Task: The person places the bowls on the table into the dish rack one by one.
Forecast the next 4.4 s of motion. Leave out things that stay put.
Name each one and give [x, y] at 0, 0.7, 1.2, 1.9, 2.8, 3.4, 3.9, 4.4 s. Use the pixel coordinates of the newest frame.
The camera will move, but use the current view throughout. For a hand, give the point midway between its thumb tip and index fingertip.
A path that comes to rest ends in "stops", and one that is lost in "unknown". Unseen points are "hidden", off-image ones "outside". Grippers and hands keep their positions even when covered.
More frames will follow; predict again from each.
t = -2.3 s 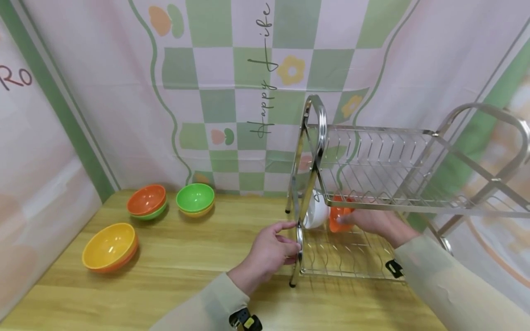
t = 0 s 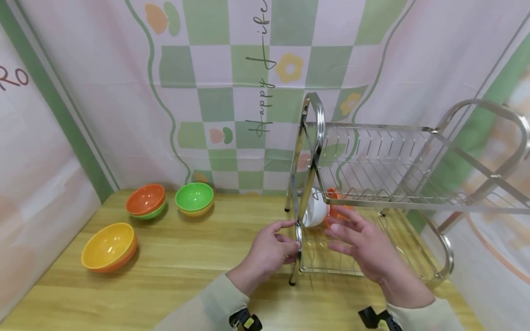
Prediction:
left hand: [309, 234] [294, 236] [262, 244] [206, 240] unknown
right hand: [341, 216] [313, 231] [311, 230] [310, 233] stops

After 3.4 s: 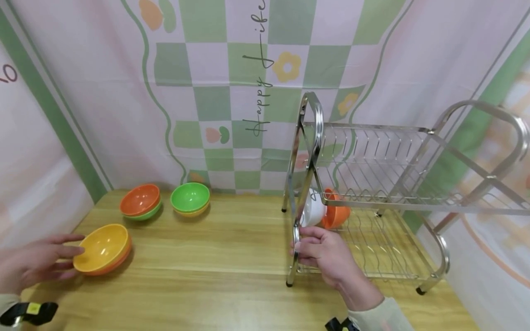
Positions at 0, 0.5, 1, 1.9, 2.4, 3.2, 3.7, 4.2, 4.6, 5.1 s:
yellow bowl: [101, 247] [101, 249] [97, 241] [89, 228] [105, 223] [165, 235] [205, 249] [232, 259] [237, 260] [240, 262]
right hand: [307, 236] [307, 237] [307, 237] [307, 237] [307, 237] [307, 237] [307, 238] [306, 237] [307, 237] [298, 254]

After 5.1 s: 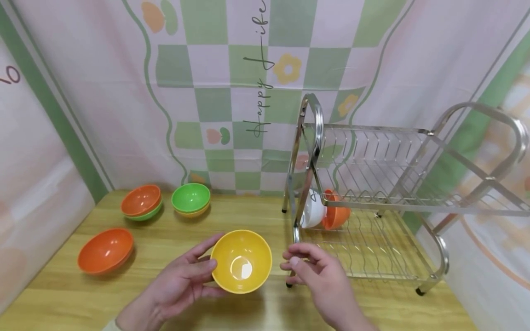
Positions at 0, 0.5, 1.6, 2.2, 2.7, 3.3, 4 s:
yellow bowl: [241, 262] [247, 267] [257, 266] [294, 268] [337, 253] [368, 231] [367, 220]
left hand: [232, 248] [239, 251] [248, 253] [269, 244] [293, 233] [305, 234] [306, 237]
right hand: [298, 254] [284, 256] [288, 251] [323, 249] [365, 238] [387, 217] [379, 202]

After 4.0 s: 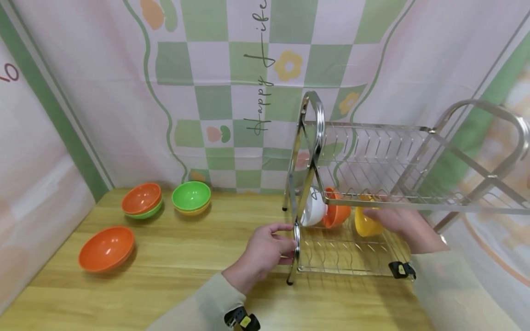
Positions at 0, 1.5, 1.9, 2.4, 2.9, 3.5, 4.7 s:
yellow bowl: [369, 218] [356, 211] stops
left hand: [307, 235] [308, 239] [308, 239] [307, 239] [308, 240] [301, 230] [239, 232]
right hand: [380, 201] [366, 201] [366, 201] [370, 194] unknown

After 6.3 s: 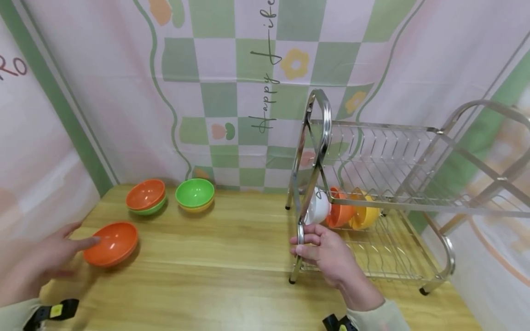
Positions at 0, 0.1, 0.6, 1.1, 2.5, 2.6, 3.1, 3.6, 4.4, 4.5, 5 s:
orange bowl: [111, 245] [111, 245] [112, 244] [111, 244] [166, 250] [173, 251] [200, 256] [214, 260] [226, 267] [228, 268] [237, 273]
left hand: [99, 231] [98, 231] [103, 238] [101, 245] [159, 243] [166, 244] [195, 247] [206, 250] [219, 255] [220, 256] [229, 260]
right hand: [307, 239] [307, 239] [309, 232] [311, 232] [311, 231] [311, 232] [310, 232] [310, 231] [288, 260] [285, 261] [277, 259]

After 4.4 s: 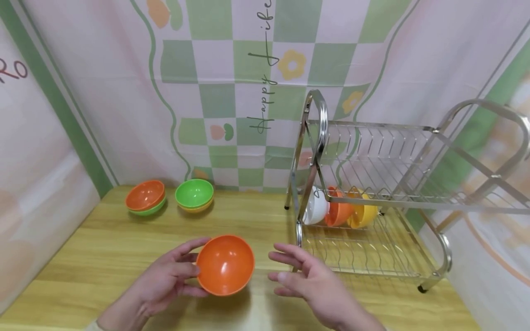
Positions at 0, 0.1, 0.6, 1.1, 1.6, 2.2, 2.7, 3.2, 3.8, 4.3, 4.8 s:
orange bowl: [225, 265] [227, 266] [236, 271] [243, 275] [244, 273] [248, 271] [287, 264] [341, 245] [371, 230] [397, 223] [399, 219]
left hand: [218, 255] [220, 255] [228, 259] [235, 261] [235, 259] [240, 258] [253, 242] [293, 234] [308, 235] [310, 237] [310, 239]
right hand: [287, 259] [283, 259] [276, 258] [274, 257] [274, 257] [280, 255] [318, 247] [373, 234] [400, 220] [411, 214] [404, 204]

